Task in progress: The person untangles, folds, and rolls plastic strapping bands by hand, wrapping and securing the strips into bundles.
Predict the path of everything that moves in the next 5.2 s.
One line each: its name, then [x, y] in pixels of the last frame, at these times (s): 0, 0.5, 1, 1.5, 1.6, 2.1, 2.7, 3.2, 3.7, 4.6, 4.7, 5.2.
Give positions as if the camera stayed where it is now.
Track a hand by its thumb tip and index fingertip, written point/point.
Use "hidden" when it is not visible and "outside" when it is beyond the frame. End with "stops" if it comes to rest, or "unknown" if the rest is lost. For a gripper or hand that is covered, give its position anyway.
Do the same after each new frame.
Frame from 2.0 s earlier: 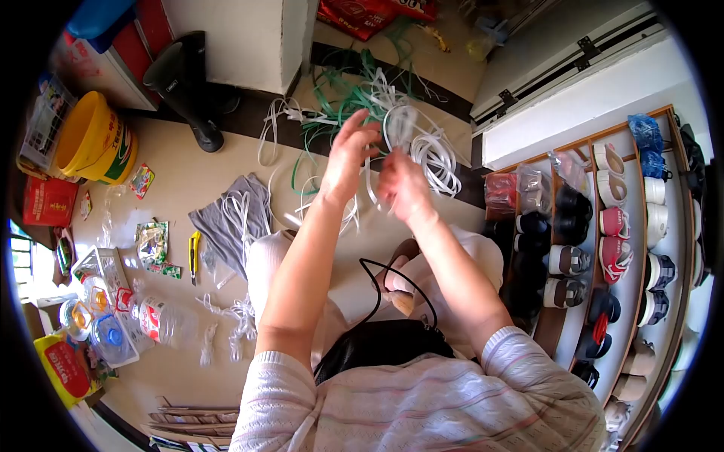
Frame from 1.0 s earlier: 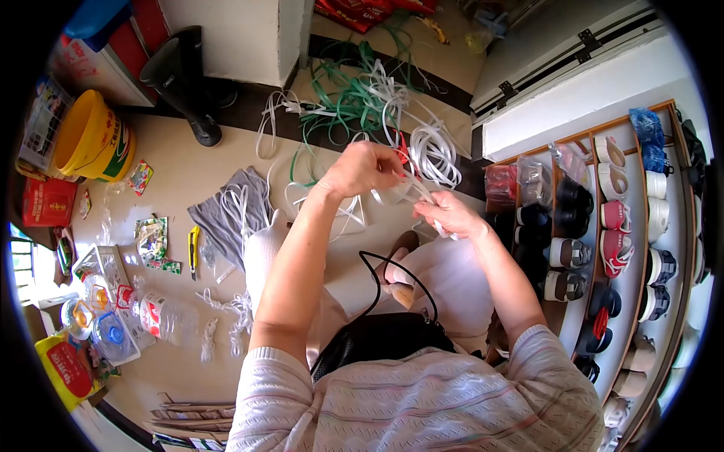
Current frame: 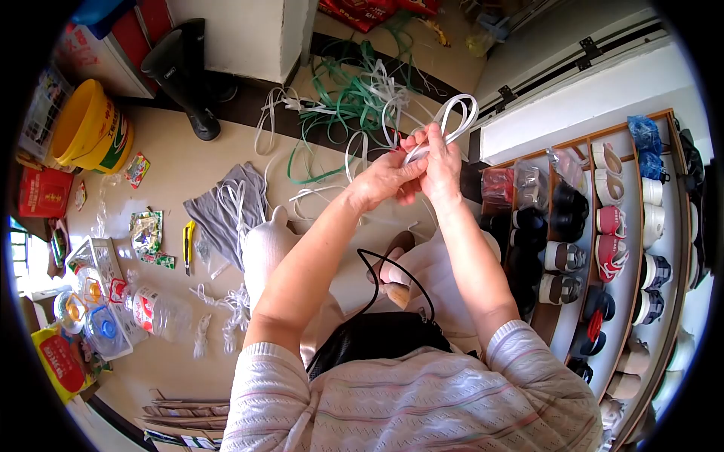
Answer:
white strapping band bundle: [439, 133] [439, 148] [436, 181] [394, 184] [388, 177] [439, 134] [425, 200] [446, 130] [457, 137] [435, 194] [417, 227] [451, 163]
left hand: [426, 158]/[425, 171] [434, 180]/[426, 195] [417, 207]/[401, 201] [409, 142]/[397, 155] [405, 137]/[394, 149] [433, 176]/[423, 181] [421, 215]/[404, 207] [421, 165]/[412, 166] [419, 168]/[415, 172] [414, 206]/[414, 196] [419, 205]/[420, 196] [422, 209]/[425, 200]
right hand: [437, 125]/[426, 130] [441, 139]/[411, 151] [437, 189]/[444, 126] [369, 205]/[368, 199] [367, 195]/[367, 193] [439, 114]/[428, 127] [425, 218]/[423, 197] [439, 130]/[443, 140] [447, 146]/[445, 151] [443, 199]/[449, 197] [425, 235]/[429, 231] [448, 174]/[454, 180]

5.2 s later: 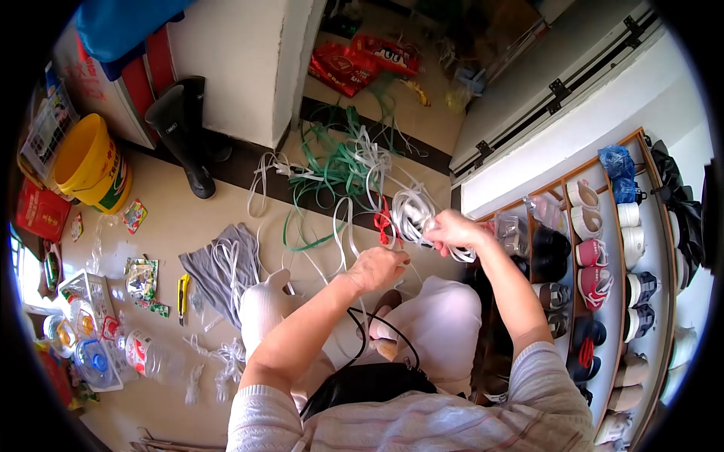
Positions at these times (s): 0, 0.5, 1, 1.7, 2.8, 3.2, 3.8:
white strapping band bundle: [428, 226] [434, 226] [399, 271] [413, 272] [405, 264] [430, 209] [426, 220]
left hand: [402, 270]/[405, 261] [411, 240]/[417, 242] [405, 246]/[398, 251] [415, 259]/[418, 257] [409, 251]/[410, 249] [419, 273]/[427, 272] [417, 271]/[419, 258]
right hand: [426, 236]/[432, 241] [430, 245]/[432, 251] [411, 289]/[412, 286] [422, 294]/[424, 295] [425, 279]/[427, 271] [443, 236]/[443, 247] [439, 250]/[445, 257]

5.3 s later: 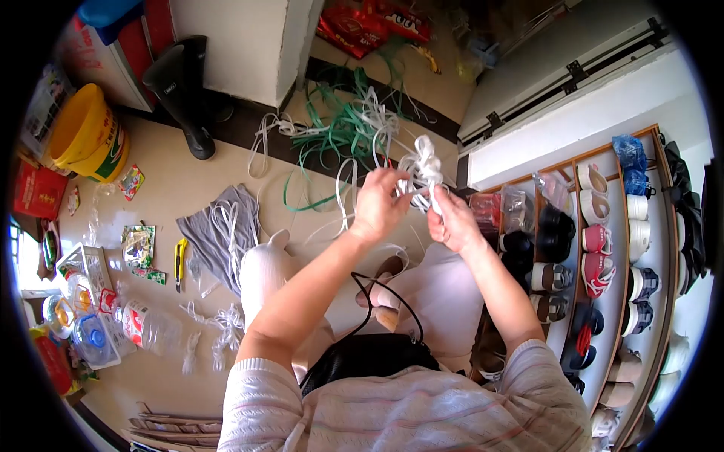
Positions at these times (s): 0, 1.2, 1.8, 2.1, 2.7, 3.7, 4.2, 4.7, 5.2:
white strapping band bundle: [428, 169] [428, 229] [423, 212] [404, 245] [442, 212] [407, 257] [425, 178] [403, 245] [435, 175]
left hand: [405, 191]/[405, 176] [418, 233]/[410, 227] [411, 232]/[411, 227] [421, 217]/[421, 218] [418, 192]/[416, 198] [417, 239]/[408, 236] [413, 237]/[417, 228] [423, 223]/[419, 222] [407, 203]/[417, 205]
right hand: [440, 186]/[429, 198] [445, 232]/[445, 227] [445, 220]/[442, 217] [420, 260]/[421, 255] [453, 247]/[452, 243] [431, 256]/[435, 252] [436, 204]/[442, 205] [413, 267]/[419, 265] [425, 206]/[425, 212]

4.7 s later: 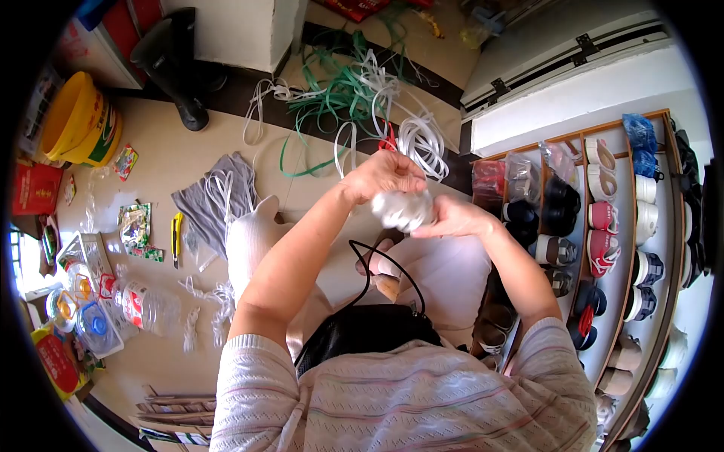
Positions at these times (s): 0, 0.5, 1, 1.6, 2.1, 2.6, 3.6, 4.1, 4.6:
white strapping band bundle: [404, 210] [438, 135] [441, 133] [430, 139] [426, 133] [422, 134] [413, 135] [406, 131] [400, 135]
left hand: [425, 187]/[421, 185] [408, 165]/[418, 167] [411, 159]/[421, 161] [400, 124]/[409, 138] [414, 161]/[410, 176] [417, 161]/[411, 174] [411, 168]/[409, 168] [410, 160]/[407, 160] [403, 159]/[400, 159]
right hand: [414, 234]/[421, 231] [427, 168]/[427, 175] [432, 158]/[425, 164] [412, 164]/[412, 163] [410, 159]/[411, 155] [407, 164]/[416, 160] [407, 164]/[417, 153] [410, 162]/[425, 133] [404, 169]/[415, 136]

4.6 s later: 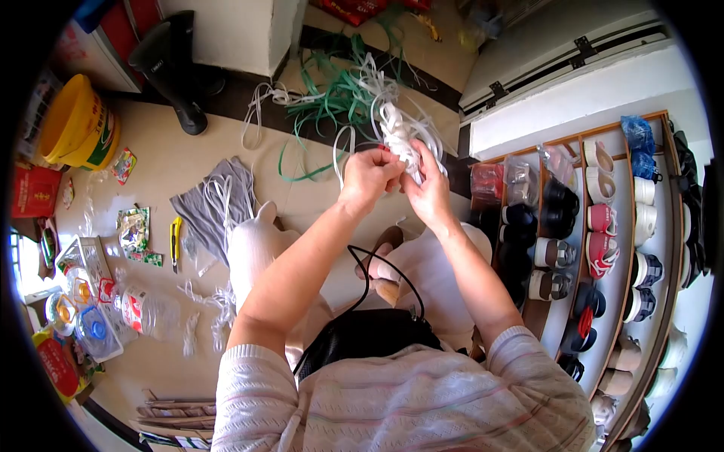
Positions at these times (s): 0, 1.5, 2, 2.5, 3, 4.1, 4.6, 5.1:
white strapping band bundle: [399, 140] [400, 136] [411, 143] [400, 140] [195, 134] hidden hidden hidden
long looped white strapping band: [219, 199] [219, 199] [219, 199] [219, 199] [219, 199] [216, 201] [158, 176] [321, 73]
left hand: [403, 165]/[400, 165] [400, 156]/[396, 157] [409, 167]/[397, 147] [401, 146]/[394, 145] [215, 151]/[206, 143] [225, 211]/[225, 216] [159, 170]/[164, 160] [323, 64]/[339, 57]
right hand: [403, 174]/[414, 142] [402, 173]/[412, 141] [409, 176]/[410, 152] [393, 185]/[413, 138] [451, 223]/[451, 216] [471, 213]/[469, 216] [470, 217]/[467, 219] [458, 175]/[456, 162]

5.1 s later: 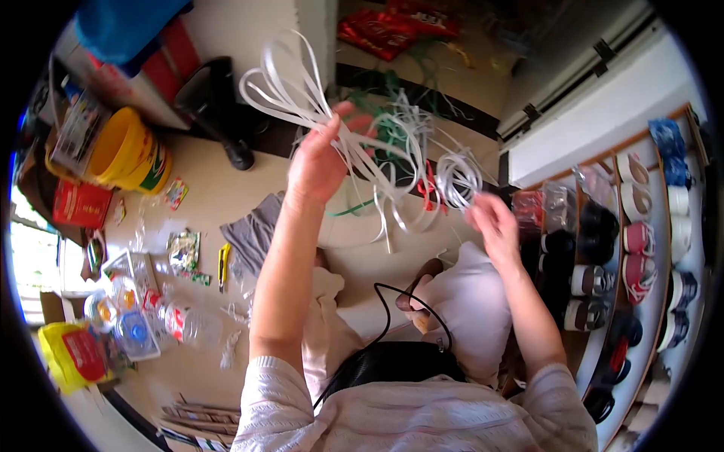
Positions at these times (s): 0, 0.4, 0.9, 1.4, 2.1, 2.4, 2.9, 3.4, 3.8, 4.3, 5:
long looped white strapping band: [330, 127] [407, 149] [419, 158] [421, 158] [428, 179] [410, 178] [403, 185] [395, 184] [443, 138] [399, 141] [288, 171]
left hand: [331, 118]/[349, 108] [398, 164]/[403, 148] [417, 178]/[414, 172] [409, 170]/[409, 172] [412, 187]/[415, 180] [393, 170]/[402, 161] [390, 174]/[394, 169] [376, 158]/[379, 165] [336, 134]/[348, 144] [369, 156]/[371, 148] [211, 157]/[198, 151]
right hand: [475, 209]/[474, 195] [439, 152]/[430, 156] [422, 167]/[421, 168] [425, 176]/[417, 167] [424, 179]/[425, 172] [423, 180]/[422, 173] [411, 194]/[420, 187] [416, 190]/[425, 187] [491, 147]/[484, 151] [483, 151]/[476, 149] [562, 212]/[558, 209]

